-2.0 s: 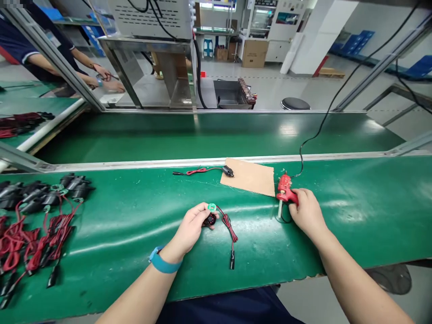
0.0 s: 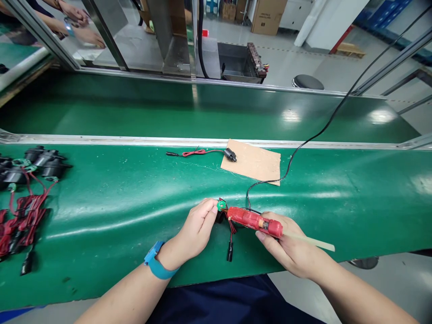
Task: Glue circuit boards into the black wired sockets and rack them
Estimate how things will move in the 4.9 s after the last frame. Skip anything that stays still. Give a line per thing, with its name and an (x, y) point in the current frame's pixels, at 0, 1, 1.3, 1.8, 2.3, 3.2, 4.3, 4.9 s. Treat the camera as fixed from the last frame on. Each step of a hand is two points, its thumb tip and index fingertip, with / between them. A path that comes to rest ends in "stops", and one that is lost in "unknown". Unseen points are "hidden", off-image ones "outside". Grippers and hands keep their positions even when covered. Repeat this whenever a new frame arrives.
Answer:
red hot glue gun: (254, 221) (250, 228) (244, 236) (249, 236) (282, 180) (288, 183) stops
black wired socket with green circuit board: (220, 214) (221, 211) (220, 211) (213, 206) (214, 213) (220, 217) (220, 221) (221, 221)
left hand: (219, 207)/(225, 217) (218, 212)/(226, 214) (217, 211)/(224, 214) (212, 204)/(213, 214) (214, 201)/(218, 213) (228, 222)/(226, 217) (222, 223)/(228, 221) (221, 223)/(227, 222)
right hand: (260, 233)/(265, 242) (261, 240)/(259, 238) (254, 246)/(250, 230) (265, 242)/(258, 222) (275, 188)/(271, 178) (233, 219)/(228, 223) (230, 225)/(230, 233) (230, 225)/(230, 233)

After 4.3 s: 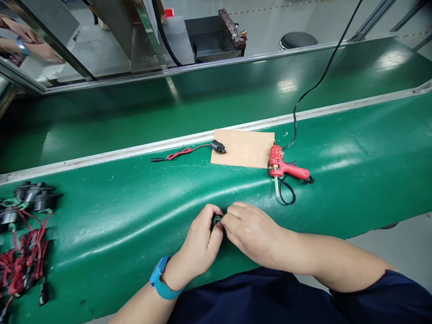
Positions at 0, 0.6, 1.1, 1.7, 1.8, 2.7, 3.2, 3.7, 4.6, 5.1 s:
black wired socket with green circuit board: (216, 221) (216, 222) (212, 221) (215, 219) (218, 218) (200, 224) outside outside outside outside
left hand: (219, 223)/(225, 220) (218, 223)/(224, 221) (214, 221)/(218, 214) (218, 218)/(224, 209) (218, 214)/(224, 211) (198, 230)/(203, 218) outside outside unknown
right hand: (226, 224)/(228, 232) (225, 225)/(227, 232) (224, 231)/(220, 221) (220, 223)/(213, 216) (219, 222)/(214, 215) (226, 242)/(216, 208) outside outside outside outside

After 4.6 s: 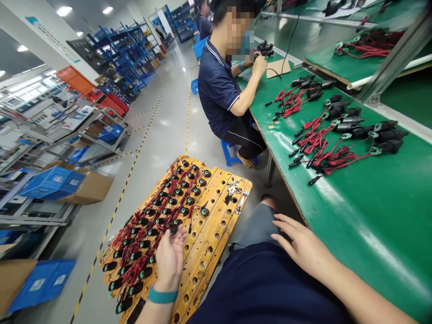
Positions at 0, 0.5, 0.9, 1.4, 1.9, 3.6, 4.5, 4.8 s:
black wired socket with green circuit board: (173, 229) (197, 224) (199, 223) (198, 223) (198, 223) (198, 223) hidden hidden
black wired socket with green circuit board: (389, 148) (389, 148) (389, 148) (389, 148) (389, 148) (389, 148) (395, 140) outside
left hand: (170, 230)/(178, 227) (197, 221)/(198, 228) (197, 220)/(197, 228) (170, 216)/(170, 216) (170, 217)/(170, 221) unknown
right hand: (275, 234)/(272, 224) (275, 236)/(271, 226) (275, 237)/(272, 226) (274, 239)/(273, 227) (274, 238)/(272, 226) (345, 275)/(331, 258) outside outside

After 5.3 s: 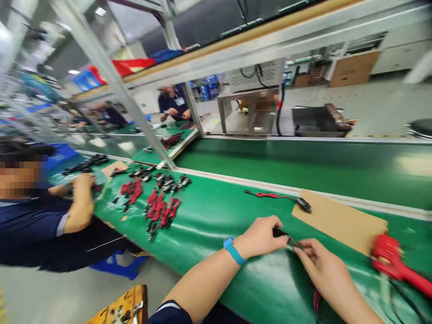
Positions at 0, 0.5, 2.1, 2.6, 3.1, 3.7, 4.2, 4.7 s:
red hot glue gun: (395, 262) (395, 262) hidden hidden (389, 251) (391, 268) (350, 276) (344, 274)
black wired socket with green circuit board: (279, 232) (284, 242) (285, 278) (217, 233) (279, 235) (293, 245) (297, 251) (298, 253)
left hand: (288, 240)/(284, 232) (292, 251)/(287, 243) (297, 273)/(292, 280) (220, 219)/(226, 230) (285, 227)/(289, 236) (297, 234)/(303, 247) (301, 242)/(306, 259) (300, 242)/(307, 260)
right hand: (291, 247)/(294, 249) (306, 252)/(304, 259) unknown

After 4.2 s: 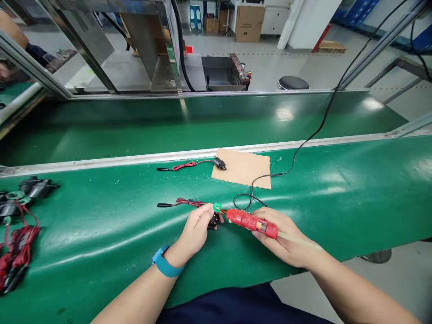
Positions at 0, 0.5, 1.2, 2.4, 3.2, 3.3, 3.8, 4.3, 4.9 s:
red hot glue gun: (250, 221) (246, 221) (246, 221) (246, 231) (285, 196) stops
black wired socket with green circuit board: (214, 219) (215, 220) (217, 219) (217, 214) (204, 253) (201, 260) (196, 269) (202, 262) (201, 261)
left hand: (216, 208)/(223, 219) (216, 208)/(223, 221) (216, 209)/(218, 223) (213, 214)/(216, 225) (207, 237)/(215, 255) (204, 243)/(213, 262) (192, 246)/(208, 242) (205, 262)/(207, 238) (205, 265)/(205, 244)
right hand: (257, 232)/(252, 228) (252, 230)/(255, 233) (253, 230)/(258, 236) (256, 237)/(251, 223) (217, 250)/(206, 239) (213, 253)/(206, 251) (214, 263)/(213, 264) (217, 267)/(220, 268) (224, 265)/(225, 266)

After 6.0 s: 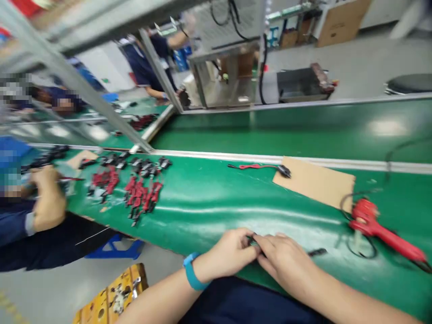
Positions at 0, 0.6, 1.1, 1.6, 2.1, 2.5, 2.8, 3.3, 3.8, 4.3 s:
black wired socket with green circuit board: (253, 241) (252, 234) (250, 235) (249, 243) (254, 247) (256, 246) (257, 249) (262, 229) (265, 218) (270, 226)
left hand: (262, 252)/(262, 247) (259, 240)/(255, 236) (256, 238)/(249, 237) (260, 255)/(258, 238) (260, 254)/(261, 247) (260, 255)/(263, 249) (263, 247)/(269, 254) (265, 214)/(270, 226) (272, 207)/(274, 217) (268, 211)/(265, 226)
right hand: (262, 251)/(253, 245) (261, 253)/(259, 244) (262, 243)/(262, 248) (261, 243)/(259, 248) (264, 240)/(266, 247) (266, 237)/(270, 247) (262, 233)/(269, 246) (273, 216)/(271, 213) (278, 204)/(276, 207) (276, 219)/(275, 223)

